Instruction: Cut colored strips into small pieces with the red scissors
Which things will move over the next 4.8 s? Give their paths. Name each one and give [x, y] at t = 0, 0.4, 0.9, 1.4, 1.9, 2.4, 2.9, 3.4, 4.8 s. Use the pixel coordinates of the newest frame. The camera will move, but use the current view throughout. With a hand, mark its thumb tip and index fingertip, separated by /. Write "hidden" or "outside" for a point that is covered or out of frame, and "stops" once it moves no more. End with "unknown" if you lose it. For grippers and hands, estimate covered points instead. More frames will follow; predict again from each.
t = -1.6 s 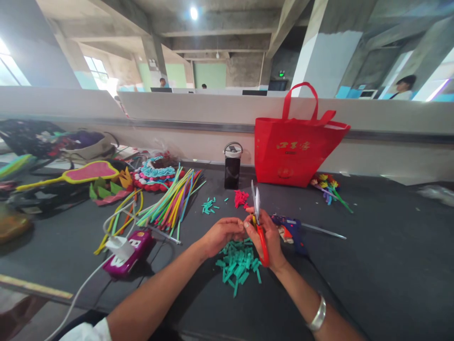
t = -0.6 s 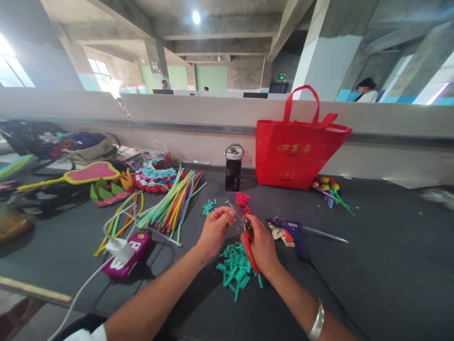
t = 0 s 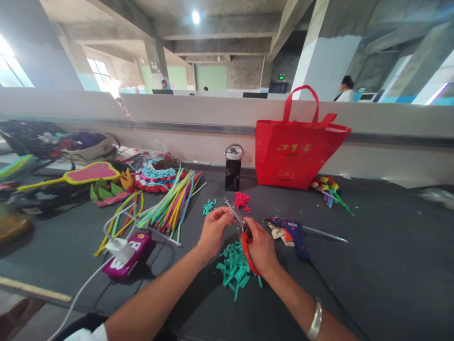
red-handled scissors: [244, 233] [246, 231] [258, 228] [264, 223] [253, 227] [244, 233] stops
short teal strip piece: [232, 210] [233, 209] [243, 226] [246, 228] [236, 212] [233, 207] [233, 209] [234, 209] [237, 214]
left hand: [235, 215]/[234, 217] [234, 214]/[234, 215] [244, 229]/[242, 231] [243, 226]/[242, 225] [237, 217]/[238, 218] [233, 214]/[234, 215] [234, 214]/[235, 215] [235, 215]/[234, 216] [237, 219]/[237, 220]
right hand: [247, 234]/[241, 222] [247, 232]/[242, 224] [248, 228]/[249, 215] [253, 223]/[254, 212] [248, 225]/[249, 213] [246, 233]/[241, 218] [246, 235]/[240, 221] [246, 234]/[239, 223] [246, 237]/[239, 225]

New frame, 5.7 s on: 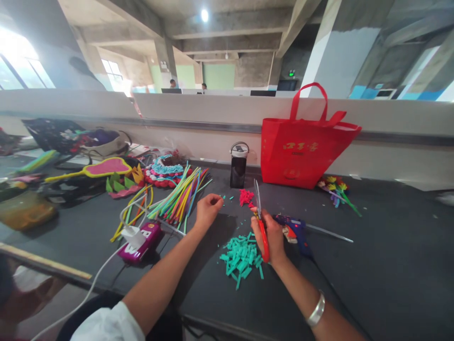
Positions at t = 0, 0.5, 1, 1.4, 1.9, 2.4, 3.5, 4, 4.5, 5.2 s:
red-handled scissors: [260, 220] [270, 218] [268, 215] [265, 217] [267, 216] [261, 221] [247, 227] [247, 227] [261, 219] [265, 219]
short teal strip piece: hidden hidden hidden [249, 219] [252, 221] [249, 224] [237, 205] [238, 205] [241, 207] [250, 220]
left hand: [223, 201]/[223, 202] [215, 198]/[217, 197] [252, 240]/[250, 238] [247, 221]/[245, 223] [244, 217]/[243, 220] [252, 228]/[248, 228] [239, 211]/[237, 210] [239, 211]/[239, 211] [239, 213]/[238, 215] [248, 220]/[248, 220]
right hand: [255, 219]/[253, 211] [264, 215]/[263, 207] [263, 215]/[262, 207] [255, 215]/[255, 207] [260, 217]/[258, 207] [254, 219]/[253, 209] [249, 228]/[245, 212] [250, 229]/[245, 216] [255, 217]/[255, 209] [256, 217]/[256, 208]

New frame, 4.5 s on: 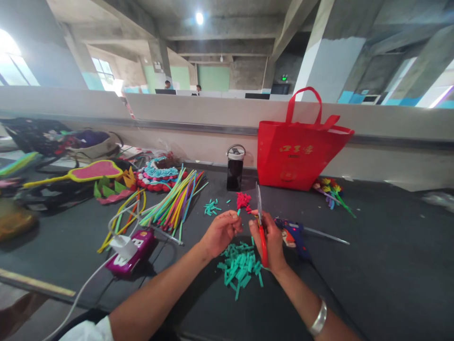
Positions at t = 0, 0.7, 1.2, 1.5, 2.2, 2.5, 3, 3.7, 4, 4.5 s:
red-handled scissors: [260, 224] [264, 224] [265, 224] [247, 231] [245, 232] [245, 233] [246, 233] [247, 234] [247, 234] [265, 226]
short teal strip piece: [239, 212] [249, 225] [244, 217] [236, 210] [237, 211] [237, 212] [238, 213] [240, 215] [241, 216] [243, 219]
left hand: [238, 219]/[236, 221] [247, 226]/[246, 226] [243, 223]/[243, 224] [236, 214]/[235, 214] [237, 215]/[237, 216] [237, 214]/[237, 215] [238, 217]/[238, 218] [241, 220]/[240, 221] [241, 221]/[240, 223] [242, 224]/[241, 227]
right hand: [253, 222]/[253, 214] [255, 223]/[255, 213] [257, 222]/[257, 213] [248, 233]/[245, 217] [249, 234]/[243, 221] [248, 234]/[242, 222] [249, 235]/[243, 221] [248, 235]/[242, 221] [248, 236]/[241, 227] [253, 225]/[254, 214]

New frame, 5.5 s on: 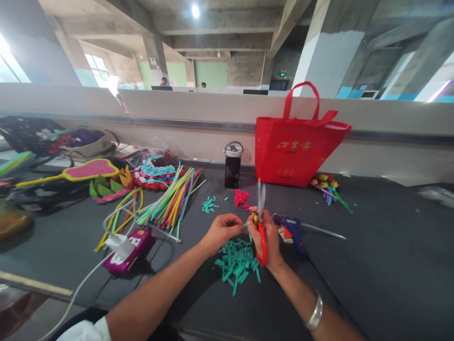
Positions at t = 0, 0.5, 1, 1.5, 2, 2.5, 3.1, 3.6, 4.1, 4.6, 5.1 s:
red-handled scissors: [260, 222] [244, 230] [243, 230] [244, 229] [243, 230] [255, 223] [261, 217] [263, 215] [251, 225] [245, 227] [245, 227]
short teal strip piece: [245, 225] [230, 205] [232, 206] [233, 207] [233, 208] [228, 202] hidden hidden hidden hidden hidden
left hand: [246, 229]/[244, 230] [231, 210]/[230, 210] [234, 213]/[233, 214] [234, 212]/[235, 214] [235, 215]/[234, 216] [229, 208]/[228, 209] [223, 210]/[226, 209] [247, 239]/[251, 239] [232, 204]/[230, 205] [238, 211]/[237, 212] [239, 211]/[237, 213]
right hand: [252, 221]/[252, 210] [246, 231]/[240, 215] [247, 231]/[240, 216] [247, 231]/[240, 219] [247, 232]/[239, 219] [252, 222]/[250, 213] [256, 216]/[257, 212] [257, 215]/[258, 211] [251, 225]/[248, 209] [251, 229]/[244, 211] [250, 230]/[242, 215]

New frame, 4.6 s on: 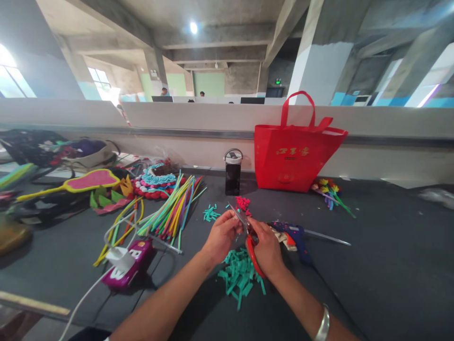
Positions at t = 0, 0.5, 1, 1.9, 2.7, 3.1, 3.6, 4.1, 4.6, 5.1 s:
red-handled scissors: [248, 236] [248, 235] [248, 235] [267, 227] [265, 229] [266, 226] [252, 233] stops
short teal strip piece: [236, 211] [239, 212] [239, 212] [245, 220] [248, 231] [249, 230] [238, 211] stops
left hand: [241, 219]/[239, 220] [242, 220]/[240, 222] [241, 219]/[240, 222] [245, 226]/[244, 227] [247, 233]/[248, 234] [248, 233]/[248, 234] [240, 218]/[239, 218] stops
right hand: [254, 238]/[246, 219] [253, 238]/[245, 223] [253, 238]/[244, 224] [257, 227]/[257, 217] [254, 228]/[253, 219] [255, 227]/[255, 215] [251, 235]/[249, 219] [253, 237]/[246, 223] stops

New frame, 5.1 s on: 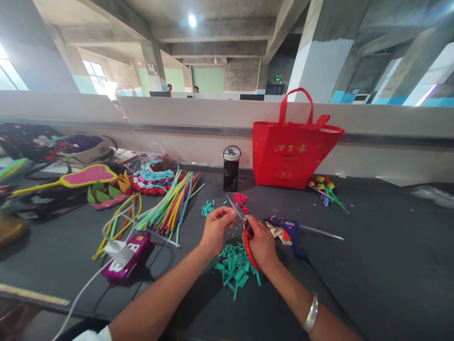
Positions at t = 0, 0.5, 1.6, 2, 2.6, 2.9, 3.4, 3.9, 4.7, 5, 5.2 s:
red-handled scissors: [245, 228] [245, 228] [247, 228] [245, 229] [247, 228] [245, 229] [250, 226] [260, 224] [262, 222] [250, 226] [243, 231]
short teal strip piece: [235, 209] [236, 212] [236, 209] [235, 210] [235, 207] [234, 209] [235, 209] [245, 222] [246, 223] [232, 205] [228, 206]
left hand: [238, 213]/[236, 216] [239, 215]/[237, 219] [237, 212]/[236, 216] [237, 213]/[236, 217] [236, 212]/[235, 216] [237, 214]/[236, 217] [237, 214]/[236, 217] [244, 228]/[244, 229] [244, 225]/[243, 227] [232, 210]/[232, 212] [232, 209]/[232, 213]
right hand: [250, 232]/[242, 221] [250, 231]/[243, 221] [248, 231]/[243, 222] [247, 231]/[242, 223] [248, 231]/[243, 223] [247, 232]/[241, 223] [248, 227]/[244, 222] [250, 223]/[250, 212] [253, 219]/[252, 210] [252, 226]/[250, 209] [247, 232]/[242, 214]

